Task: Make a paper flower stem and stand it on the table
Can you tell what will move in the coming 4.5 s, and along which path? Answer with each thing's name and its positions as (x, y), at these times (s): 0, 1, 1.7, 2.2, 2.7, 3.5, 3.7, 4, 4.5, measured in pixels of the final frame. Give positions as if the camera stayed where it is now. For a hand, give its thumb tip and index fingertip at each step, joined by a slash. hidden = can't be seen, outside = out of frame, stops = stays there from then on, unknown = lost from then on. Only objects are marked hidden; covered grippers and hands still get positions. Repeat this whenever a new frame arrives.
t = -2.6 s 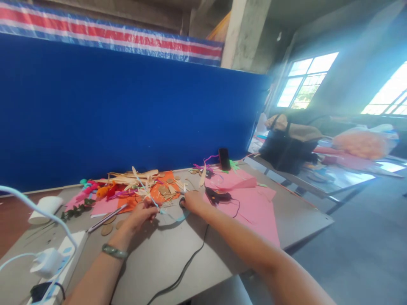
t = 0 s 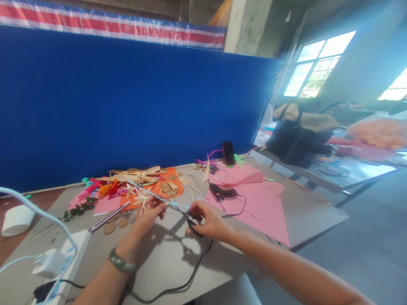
paper flower stem with light blue strip: (153, 195) (153, 195) (153, 194) (152, 194) (152, 194) (144, 194) stops
black-handled scissors: (189, 220) (192, 220) (190, 218) (190, 217) (192, 214) (195, 227) (196, 227) (194, 220) (193, 223)
left hand: (168, 202)/(163, 200) (169, 203)/(163, 200) (168, 201)/(162, 199) (168, 202)/(163, 200) (167, 202)/(162, 199) (158, 196)/(151, 197) stops
right hand: (187, 231)/(191, 214) (186, 227)/(193, 215) (188, 228)/(193, 214) (188, 227)/(193, 214) (189, 224)/(195, 214) (200, 237)/(202, 223) (202, 229)/(202, 222) (198, 221)/(201, 214) (194, 228)/(199, 222)

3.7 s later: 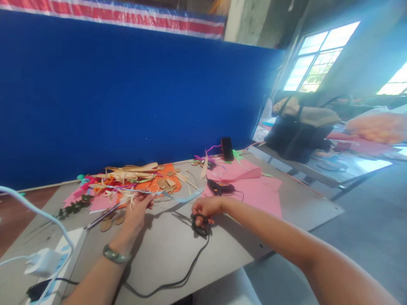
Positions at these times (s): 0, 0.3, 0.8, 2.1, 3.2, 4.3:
paper flower stem with light blue strip: (140, 191) (140, 192) (141, 192) (139, 192) (147, 194) (150, 195)
black-handled scissors: (194, 223) (192, 216) (190, 220) (191, 224) (193, 212) (187, 211)
left hand: (156, 193)/(149, 194) (156, 193)/(149, 194) (156, 194)/(150, 194) (155, 193)/(148, 195) (165, 196)/(158, 197) (168, 199)/(162, 199)
right hand: (199, 226)/(200, 218) (196, 218)/(198, 210) (191, 225)/(197, 218) (199, 231)/(199, 223) (193, 223)/(202, 214) (186, 225)/(197, 214)

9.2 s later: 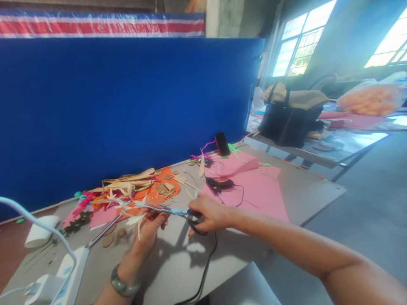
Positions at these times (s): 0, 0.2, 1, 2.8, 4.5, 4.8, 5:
black-handled scissors: (188, 216) (188, 216) (181, 196) stops
black hot glue gun: (219, 185) (219, 185) (219, 185) (219, 185) (213, 180) (200, 184) (186, 202)
right hand: (190, 230)/(199, 219) (190, 230)/(199, 219) (185, 200)/(186, 191) (172, 211)/(175, 213) (217, 184)/(217, 181) (201, 191)/(200, 191) (190, 210)/(189, 211)

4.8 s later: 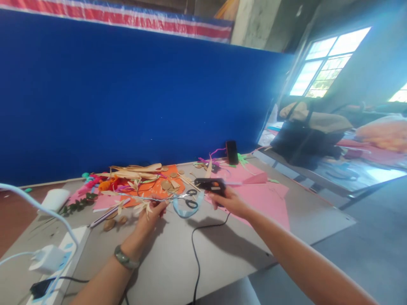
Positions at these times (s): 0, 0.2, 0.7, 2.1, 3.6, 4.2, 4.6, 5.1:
black hot glue gun: (212, 186) (198, 202) (191, 201) (192, 202) stops
left hand: (168, 200)/(162, 201) (169, 201)/(162, 204) (169, 201)/(163, 206) (171, 201)/(164, 206) (173, 202)/(166, 207) (173, 203)/(167, 208) (173, 201)/(165, 206) (169, 201)/(164, 205)
right hand: (210, 194)/(207, 194) (198, 210)/(196, 211) (191, 209)/(192, 215) (192, 209)/(192, 211) (192, 209)/(189, 208) (193, 209)/(192, 210) (194, 210)/(194, 211) (193, 211)/(189, 209)

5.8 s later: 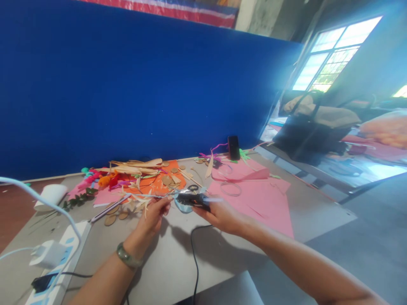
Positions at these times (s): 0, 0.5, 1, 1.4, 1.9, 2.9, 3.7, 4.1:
black hot glue gun: (194, 200) (195, 200) (195, 200) (195, 200) (194, 200) (195, 198) (211, 192) (226, 193)
right hand: (195, 206)/(193, 206) (196, 206)/(193, 204) (196, 206)/(194, 206) (195, 206)/(191, 203) (194, 206)/(189, 202) (195, 204)/(190, 202) (221, 198)/(219, 193) (199, 199)/(195, 198)

